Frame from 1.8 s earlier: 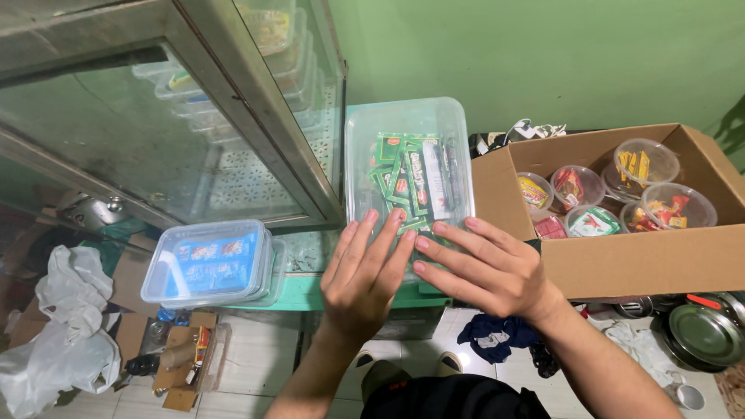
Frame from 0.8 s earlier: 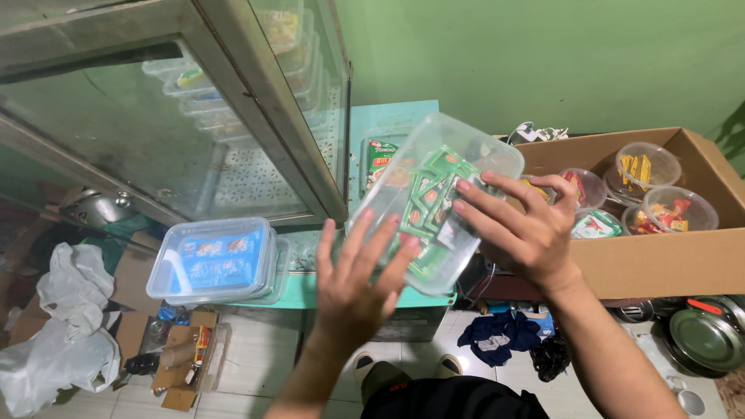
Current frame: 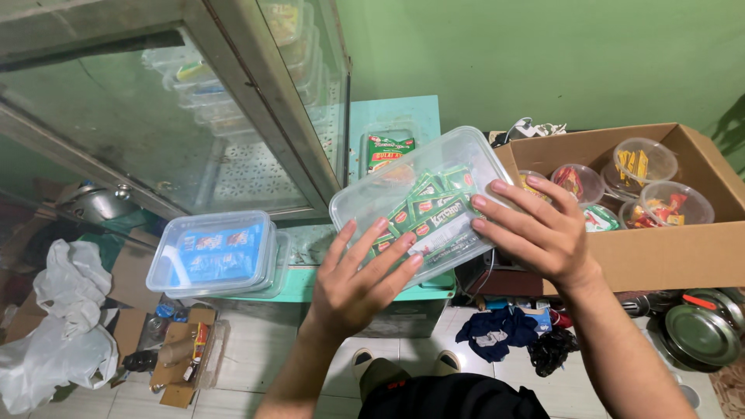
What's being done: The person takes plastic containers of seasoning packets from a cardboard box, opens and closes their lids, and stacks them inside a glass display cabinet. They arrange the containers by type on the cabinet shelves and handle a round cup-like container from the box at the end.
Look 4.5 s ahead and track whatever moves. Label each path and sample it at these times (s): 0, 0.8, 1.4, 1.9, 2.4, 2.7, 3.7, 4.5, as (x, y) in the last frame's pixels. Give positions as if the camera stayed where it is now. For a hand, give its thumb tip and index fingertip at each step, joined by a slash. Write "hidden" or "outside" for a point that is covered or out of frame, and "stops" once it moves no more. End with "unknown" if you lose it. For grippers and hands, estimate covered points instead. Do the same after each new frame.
clear container of green ketchup sachets: (421, 207) (412, 196) (415, 219) (414, 199) (435, 212) (432, 200) (348, 222) (200, 262)
left hand: (407, 271)/(415, 258) (405, 249)/(417, 234) (398, 253)/(398, 251) (418, 267)/(432, 250) (406, 274)/(404, 253) (424, 270)/(440, 243) (332, 286)/(307, 260) (164, 314)/(155, 285)
right hand: (484, 224)/(475, 217) (464, 246)/(453, 231) (485, 234)/(469, 227) (469, 245)/(453, 236) (479, 228)/(474, 224) (459, 236)/(449, 227) (420, 240)/(415, 224) (275, 304)/(265, 288)

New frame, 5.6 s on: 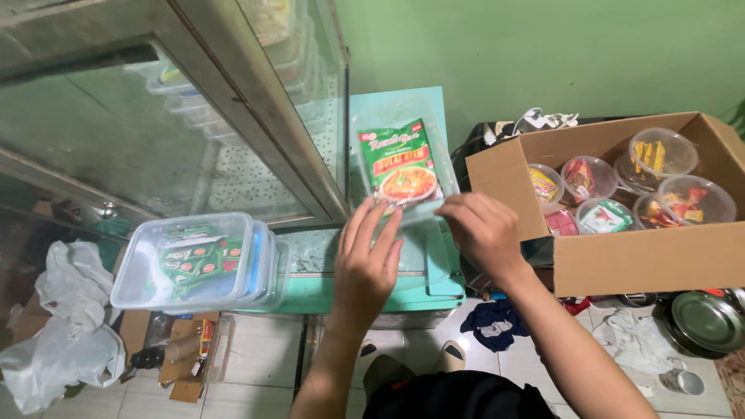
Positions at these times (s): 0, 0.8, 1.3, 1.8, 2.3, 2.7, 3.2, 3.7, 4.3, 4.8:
clear container with Gulai Ayam packet: (399, 163) (412, 183) (389, 190) (371, 193) (383, 188) (394, 188) (400, 208) (408, 209) (424, 199) (419, 197)
clear rectangular lid: (417, 250) (417, 250) (439, 239) (464, 226) (490, 213) (497, 166) (417, 190) (414, 201) (426, 188) (419, 190)
left hand: (397, 244)/(397, 216) (390, 263)/(403, 251) (371, 278)/(384, 263) (357, 279)/(368, 264) (363, 279)/(376, 262) (377, 268)/(388, 257) (384, 286)/(396, 274) (394, 293)/(405, 280) (397, 283)/(373, 229) (387, 271)/(381, 232)
right hand: (444, 215)/(443, 212) (445, 269)/(442, 243) (428, 242)/(427, 202) (411, 224)/(408, 206) (514, 204)/(505, 186) (563, 199)/(562, 172) (479, 222)/(485, 195) (476, 225)/(466, 190) (489, 220)/(483, 185) (480, 226)/(478, 187)

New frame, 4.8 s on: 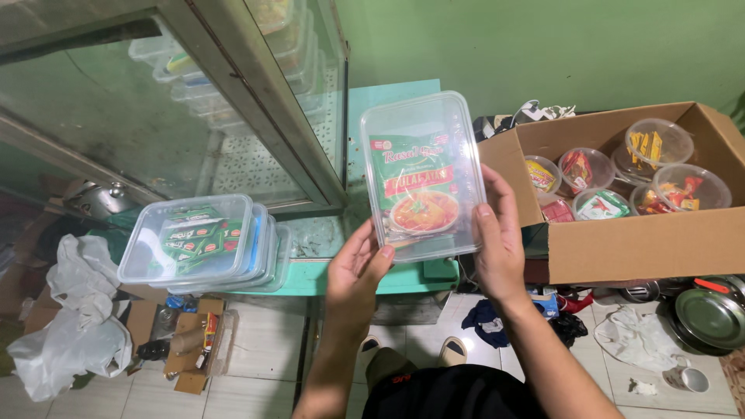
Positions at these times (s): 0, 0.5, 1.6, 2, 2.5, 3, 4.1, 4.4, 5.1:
clear container with Gulai Ayam packet: (421, 178) (416, 182) (428, 177) (426, 180) (422, 184) (420, 176) (415, 185) (423, 220) (433, 212)
clear rectangular lid: (423, 176) (416, 179) (428, 175) (426, 177) (422, 181) (421, 174) (415, 183) (424, 217) (433, 210)
left hand: (389, 250)/(384, 214) (365, 240)/(377, 211) (390, 244)/(385, 217) (382, 250)/(388, 231) (386, 249)/(351, 249) (399, 259)/(409, 237) (393, 236)/(404, 216) (391, 238)/(385, 230) (406, 258)/(404, 240)
right hand: (481, 207)/(480, 169) (462, 243)/(458, 232) (466, 247)/(464, 246) (464, 252)/(463, 251) (463, 263)/(460, 260) (444, 250)/(428, 256) (457, 248)/(442, 240) (486, 234)/(496, 215) (486, 252)/(496, 223)

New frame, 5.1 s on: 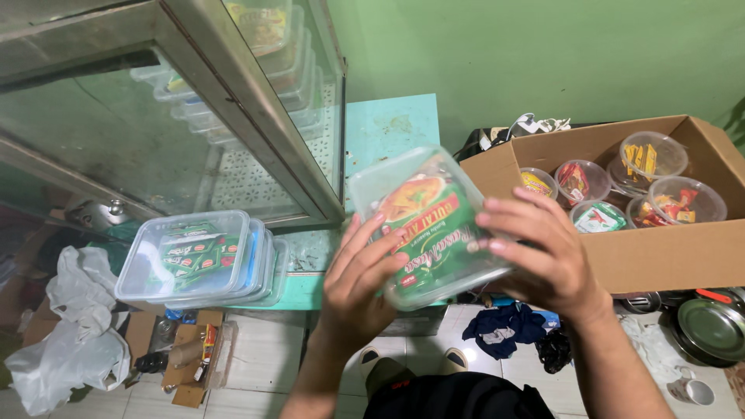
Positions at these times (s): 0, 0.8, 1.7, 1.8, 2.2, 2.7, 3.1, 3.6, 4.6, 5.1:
clear container of green ketchup sachets: (185, 256) (185, 256) (185, 256) (185, 256) (245, 284) (224, 293) (213, 306) (201, 335) (208, 314) (283, 271)
clear container with Gulai Ayam packet: (428, 228) (348, 251) (207, 243) (207, 243) (264, 235) (252, 233) (238, 253) (215, 280) (216, 257) (298, 219)
clear rectangular lid: (428, 226) (348, 248) (207, 240) (207, 241) (264, 232) (252, 230) (238, 250) (214, 278) (216, 254) (298, 216)
clear container of blue packets: (256, 257) (256, 257) (256, 257) (256, 257) (277, 290) (262, 299) hidden hidden (236, 318) (298, 284)
clear container with white-green packet: (279, 270) (279, 270) (279, 270) (279, 270) (276, 300) hidden hidden hidden (230, 330) (286, 303)
metal-framed glass cabinet door: (151, 137) (151, 137) (151, 137) (151, 137) (151, 137) (151, 137) (151, 137) (201, 157) (466, 221) (446, 196)
left hand: (403, 273)/(399, 256) (285, 321)/(267, 278) (137, 267)/(157, 247) (126, 258)/(164, 242) (232, 272)/(248, 270) (193, 271)/(224, 271) (192, 301)/(203, 282) (164, 329)/(176, 317) (172, 307)/(189, 295) (241, 268)/(255, 250)
right hand: (481, 267)/(489, 240) (392, 282)/(373, 283) (220, 337)/(244, 265) (248, 306)/(298, 245) (323, 246)/(321, 239) (308, 256)/(317, 235) (289, 261)/(296, 245) (187, 217)/(186, 202) (501, 377)/(497, 345) (351, 295)/(367, 257)

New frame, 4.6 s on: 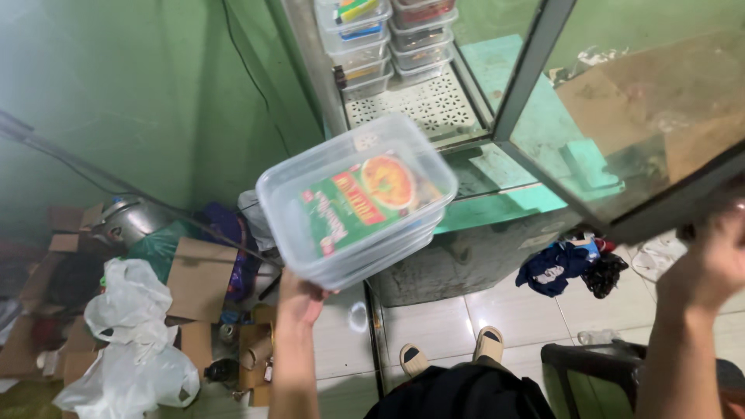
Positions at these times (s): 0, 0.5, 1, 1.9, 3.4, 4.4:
clear container of green ketchup sachets: (372, 247) (433, 197) (443, 195) (452, 171) stops
clear container with Gulai Ayam packet: (357, 196) (436, 148) (445, 151) (451, 133) (405, 81) (376, 104)
clear rectangular lid: (357, 192) (437, 144) (445, 148) (451, 130) (404, 78) (376, 102)
clear container of blue packets: (378, 258) (433, 216) (443, 213) (451, 199) stops
clear container with white-green packet: (382, 267) (434, 232) (445, 226) (456, 216) stops
metal-framed glass cabinet door: (646, 105) (657, 68) stops
left hand: (315, 254)/(323, 243) (377, 207)/(380, 191) (393, 213)/(401, 208) (429, 200)/(426, 139) (394, 110)/(410, 81) (386, 135)/(394, 128)
right hand: (732, 214)/(714, 194) (565, 179)/(549, 155) (528, 166)/(495, 170) (496, 167)/(464, 148) (431, 117)/(415, 80) (429, 130)/(399, 118)

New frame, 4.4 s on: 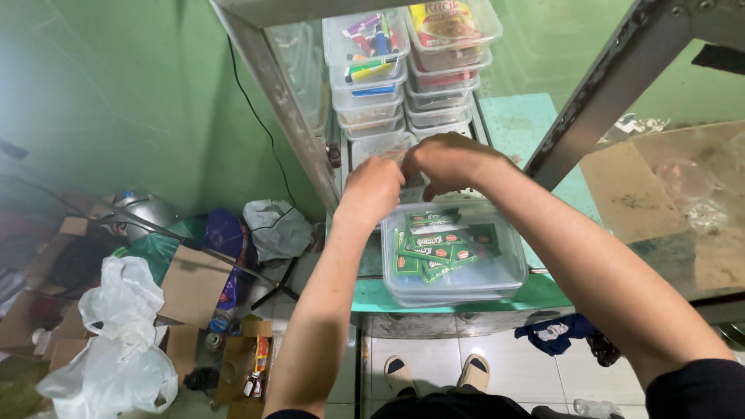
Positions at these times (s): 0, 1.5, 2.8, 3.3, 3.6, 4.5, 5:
clear container of green ketchup sachets: (452, 248) (447, 251) (463, 162) (454, 166) (446, 162) (455, 169) (455, 169)
clear container with Gulai Ayam packet: (382, 161) (383, 176) stops
clear rectangular lid: (382, 158) (383, 174) (383, 174) (383, 174) (383, 174) (383, 174) hidden
clear container of blue packets: (454, 291) (454, 291) (454, 291) (454, 291) (454, 291) (445, 257) (404, 193)
left hand: (389, 194)/(398, 187) (424, 309)/(441, 255) (446, 200)/(450, 202) (435, 205)/(442, 203) (435, 205)/(439, 201) (380, 276)/(403, 240) (395, 241)/(400, 215)
right hand: (434, 199)/(403, 181) (484, 308)/(460, 249) (479, 204)/(468, 173) (463, 198)/(461, 190) (454, 194)/(455, 192) (464, 301)/(431, 263) (440, 248)/(412, 208)

